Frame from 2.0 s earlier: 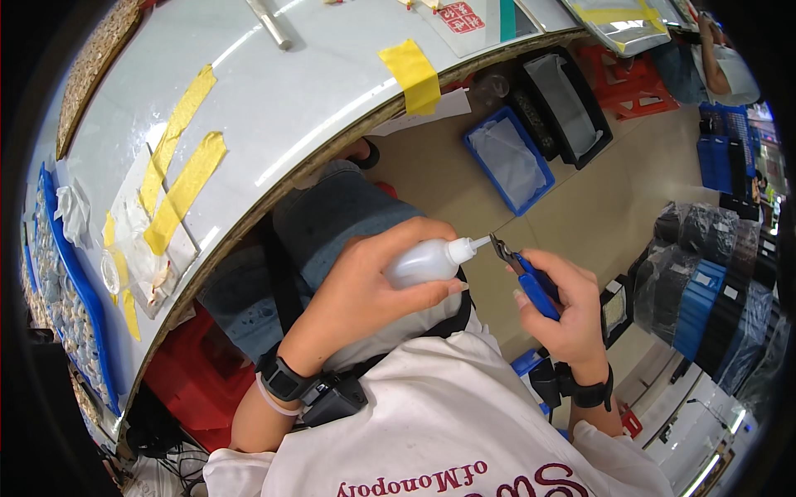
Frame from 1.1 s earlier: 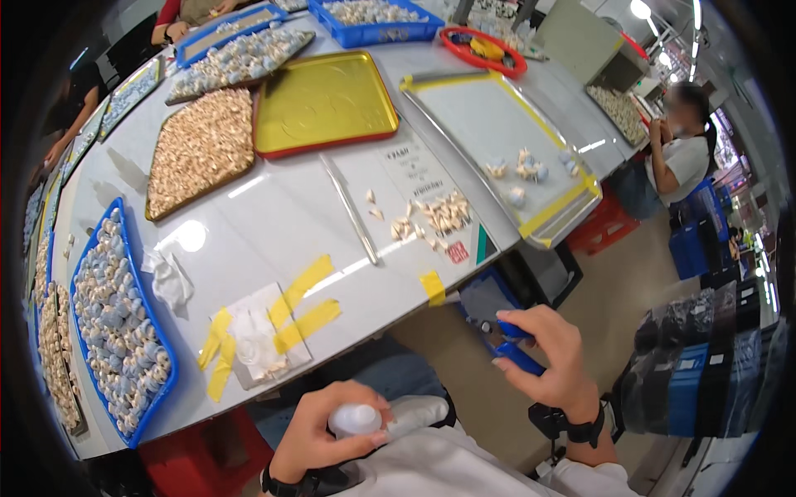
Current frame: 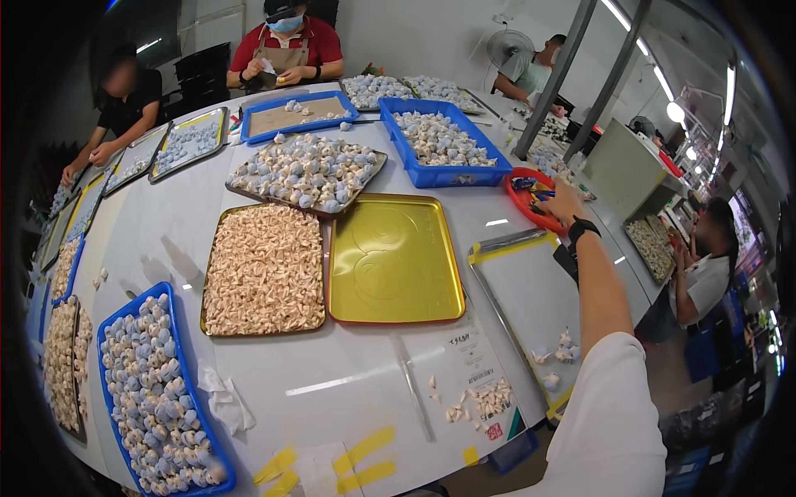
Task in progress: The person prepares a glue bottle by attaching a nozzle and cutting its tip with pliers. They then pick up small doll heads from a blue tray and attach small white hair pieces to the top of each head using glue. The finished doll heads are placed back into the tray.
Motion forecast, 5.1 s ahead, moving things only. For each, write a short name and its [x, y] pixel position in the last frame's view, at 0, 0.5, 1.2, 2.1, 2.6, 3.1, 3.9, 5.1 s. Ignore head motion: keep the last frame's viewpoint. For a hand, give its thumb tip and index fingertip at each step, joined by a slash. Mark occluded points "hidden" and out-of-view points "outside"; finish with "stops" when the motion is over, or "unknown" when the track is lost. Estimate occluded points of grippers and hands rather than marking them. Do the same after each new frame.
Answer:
translucent glue bottle: outside outside outside [376, 470] [359, 480] [364, 479] [349, 369] [348, 372]
left hand: outside outside outside [222, 486]/[213, 470] [221, 491]/[218, 479] [219, 491]/[216, 478] [215, 474]/[213, 458] [224, 488]/[219, 469]
right hand: [539, 207]/[553, 187] [543, 290]/[538, 264] outside [384, 472]/[392, 431] [363, 483]/[383, 446] [367, 479]/[390, 442] [362, 374]/[355, 342] [443, 483]/[448, 482]

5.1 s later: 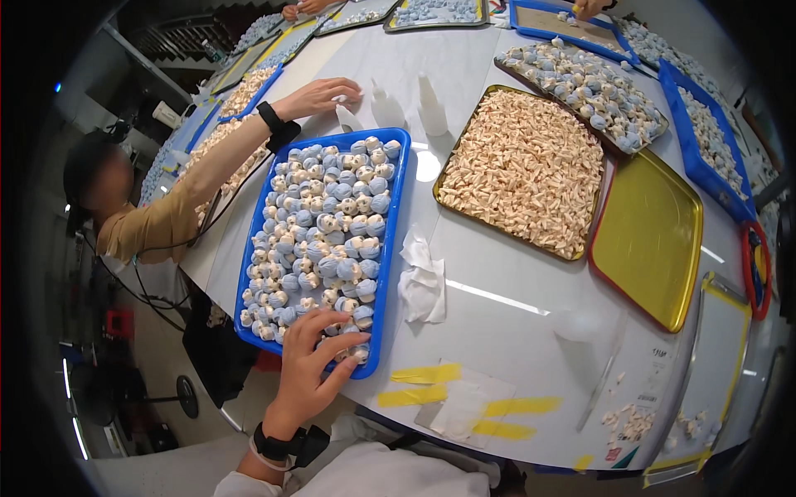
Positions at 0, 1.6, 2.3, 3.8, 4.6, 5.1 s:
blue-haired doll head: hidden hidden hidden [395, 425] [412, 448] [424, 467]
small cream doll piece with red tip: hidden hidden hidden [481, 425] [453, 480] [445, 494]
left hand: [350, 361]/[360, 341] [343, 307]/[342, 262] [337, 301]/[337, 266] [383, 432]/[400, 403] [410, 476]/[416, 438] [428, 480]/[431, 455]
right hand: [505, 442]/[507, 443] [530, 474]/[531, 471] [639, 397]/[646, 390] [490, 432]/[496, 425] [440, 486]/[471, 481] outside/[464, 495]

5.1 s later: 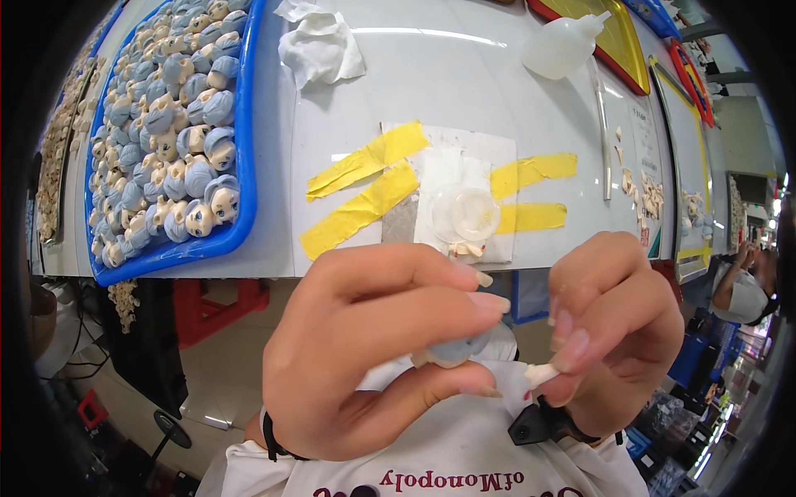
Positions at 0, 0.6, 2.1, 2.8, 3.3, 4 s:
blue-haired doll head: [453, 348] hidden [233, 220] [222, 231] [213, 220] [203, 212]
handful of cream doll pieces: hidden hidden hidden outside outside [549, 96]
left hand: [469, 370]/[458, 307] [481, 371]/[478, 324] [271, 235]/[211, 206] [262, 241]/[205, 215] [237, 232]/[190, 205] [222, 214]/[182, 189]
right hand: [516, 411]/[573, 355] [503, 338]/[522, 360] outside outside outside [571, 50]/[554, 53]

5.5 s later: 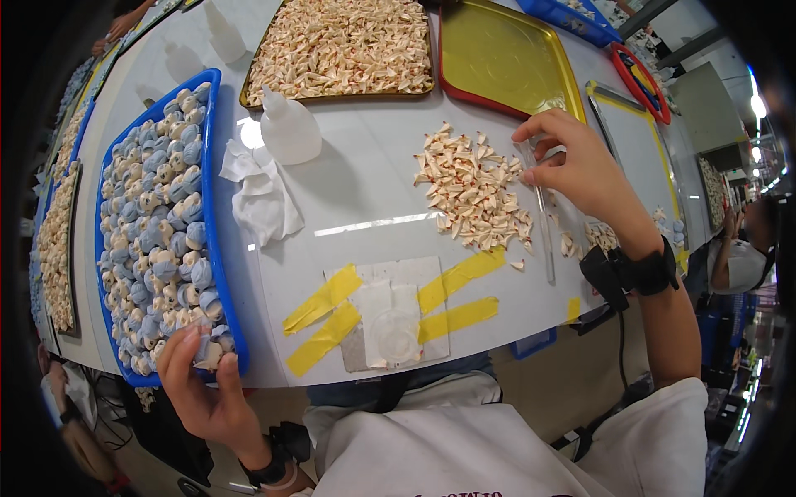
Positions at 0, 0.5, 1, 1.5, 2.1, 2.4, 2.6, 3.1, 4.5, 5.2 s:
blue-haired doll head: [208, 353] [329, 448] hidden hidden hidden hidden hidden hidden hidden hidden
silver craft knife: [544, 221] [567, 215] [564, 369] [558, 389] [531, 386] [528, 385] [527, 385] [529, 390] [539, 390] [535, 387]
translucent knife cap: [527, 157] [552, 144] [609, 318] [614, 358] [642, 314] [638, 326] [626, 329] [582, 360] [590, 361] [593, 352]
left hand: [223, 353]/[189, 335] [358, 464]/[353, 417] [552, 429]/[537, 428] [521, 445]/[496, 449] [498, 438]/[471, 442] [493, 435]/[466, 440] [490, 435]/[463, 439] [492, 431]/[465, 435] [498, 436]/[474, 434] [506, 426]/[483, 428]
right hand: [530, 180]/[525, 145] [564, 177]/[549, 126] [624, 334]/[608, 243] [633, 348]/[632, 298] [679, 311]/[648, 260] [672, 318]/[642, 269] [655, 325]/[634, 277] [597, 352]/[597, 323] [573, 395]/[545, 376] [585, 383]/[558, 368]

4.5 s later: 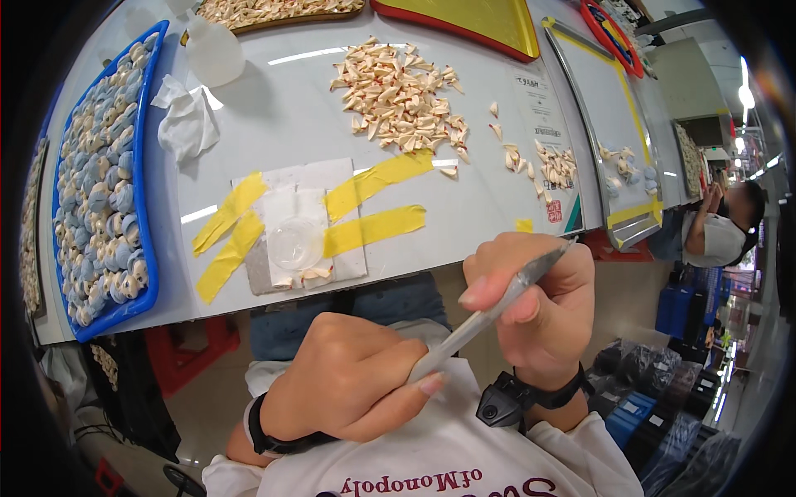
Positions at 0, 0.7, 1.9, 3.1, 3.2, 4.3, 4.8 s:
blue-haired doll head: hidden hidden hidden hidden hidden [134, 342] [116, 326]
silver craft knife: [479, 321] [472, 313] [488, 307] [488, 131] [487, 131] [461, 132] [461, 132]
translucent knife cap: [537, 267] [537, 247] [556, 233] [480, 63] [480, 63] [445, 61] [445, 61]
left hand: [432, 381]/[401, 378] [437, 367]/[410, 370] [431, 372]/[396, 375] [376, 381]/[354, 375] [372, 383]/[351, 377] [150, 349]/[136, 333] [131, 337]/[115, 319]
right hand: [517, 314]/[475, 288] [530, 292]/[490, 273] [563, 280]/[580, 154] [471, 70]/[482, 56] [470, 71]/[482, 57] outside outside

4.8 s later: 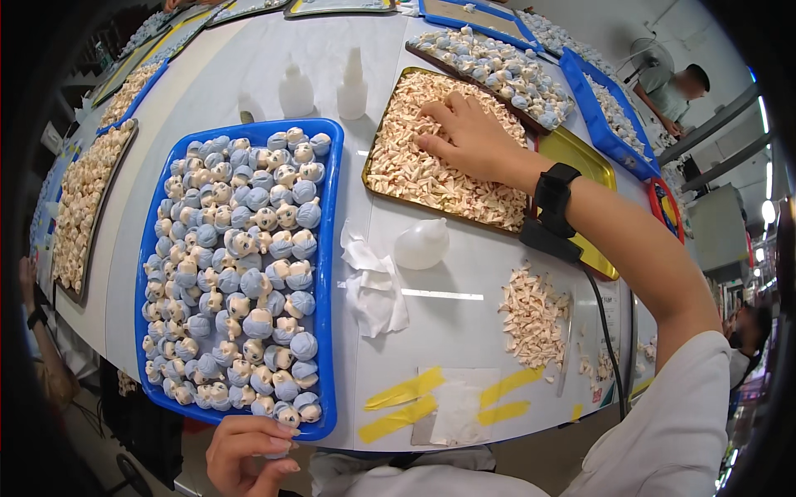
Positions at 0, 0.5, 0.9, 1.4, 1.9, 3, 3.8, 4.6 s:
blue-haired doll head: [274, 447] [279, 462] [332, 478] [380, 478] [372, 469] [328, 448] [311, 456] [338, 464]
handful of cream doll pieces: hidden [450, 119] [558, 163] [521, 295] [507, 305] hidden hidden hidden
handful of cream doll pieces: hidden hidden hidden hidden hidden [462, 165] [494, 127] [509, 303]
left hand: [297, 461]/[273, 441] [304, 474]/[283, 455] outside/[323, 473] [404, 495]/[387, 475] [394, 478]/[380, 464] [355, 458]/[331, 442] [336, 464]/[313, 450] [360, 474]/[341, 460]
right hand: [423, 142]/[427, 112] [434, 123]/[436, 115] [533, 141]/[522, 143] [524, 310]/[525, 285] [546, 329]/[525, 314] [439, 181]/[448, 135] [477, 131]/[487, 135] [515, 317]/[512, 291]

